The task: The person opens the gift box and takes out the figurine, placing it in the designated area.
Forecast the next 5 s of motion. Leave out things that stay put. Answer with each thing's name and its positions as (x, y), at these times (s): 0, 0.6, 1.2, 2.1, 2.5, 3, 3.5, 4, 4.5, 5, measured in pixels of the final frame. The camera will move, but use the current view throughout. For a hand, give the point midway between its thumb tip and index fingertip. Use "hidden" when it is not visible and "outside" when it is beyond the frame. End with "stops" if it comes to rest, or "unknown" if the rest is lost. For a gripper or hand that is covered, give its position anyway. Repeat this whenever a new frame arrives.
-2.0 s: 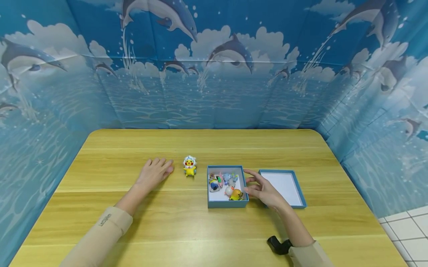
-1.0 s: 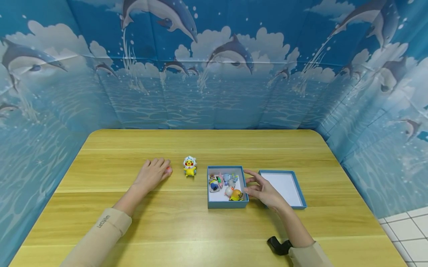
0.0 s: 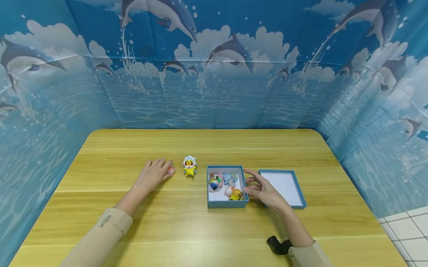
left hand: (179, 168) (180, 166) (205, 170) (236, 186) (240, 191) (243, 192) stops

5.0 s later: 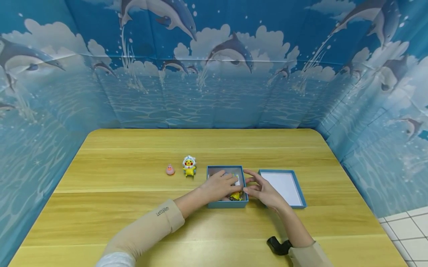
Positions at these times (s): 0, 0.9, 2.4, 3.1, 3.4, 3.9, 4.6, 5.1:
yellow and brown figurine keychain: (236, 195) (234, 191) (209, 169) (179, 163) (166, 164) (156, 168) (153, 172) (151, 172)
left hand: (243, 195) (242, 191) (216, 168) (185, 164) (173, 165) (162, 168) (159, 170) (158, 172)

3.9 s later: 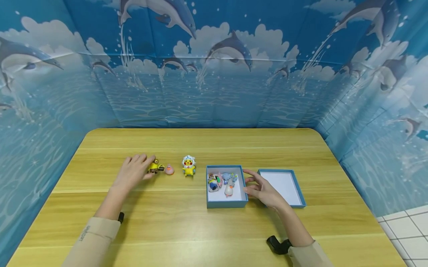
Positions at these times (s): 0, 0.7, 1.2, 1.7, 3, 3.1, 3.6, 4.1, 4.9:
left hand: (161, 167) (158, 169) (157, 170) (158, 171) (173, 164) (179, 164) (203, 169) (223, 177) (240, 186)

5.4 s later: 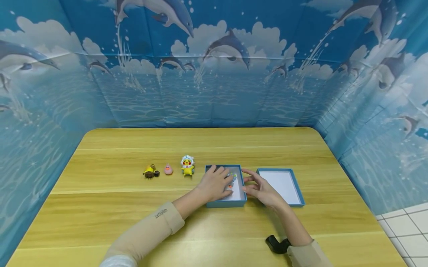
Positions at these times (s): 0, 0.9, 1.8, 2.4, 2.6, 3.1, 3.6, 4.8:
small white duck figurine: hidden hidden hidden hidden hidden (217, 172) (196, 168) (149, 163)
left hand: (240, 184) (239, 182) (240, 182) (240, 181) (238, 179) (225, 170) (202, 164) (155, 161)

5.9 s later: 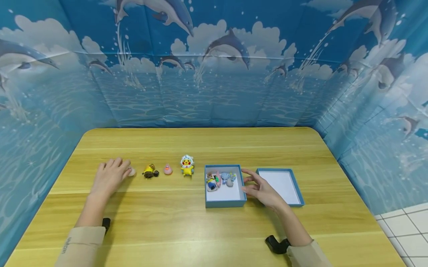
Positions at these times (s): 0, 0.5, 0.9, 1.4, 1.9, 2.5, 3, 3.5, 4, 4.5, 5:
left hand: (137, 167) (137, 170) (138, 170) (137, 170) (138, 170) (137, 168) (149, 163) (176, 164) (204, 168) (222, 174) (237, 182)

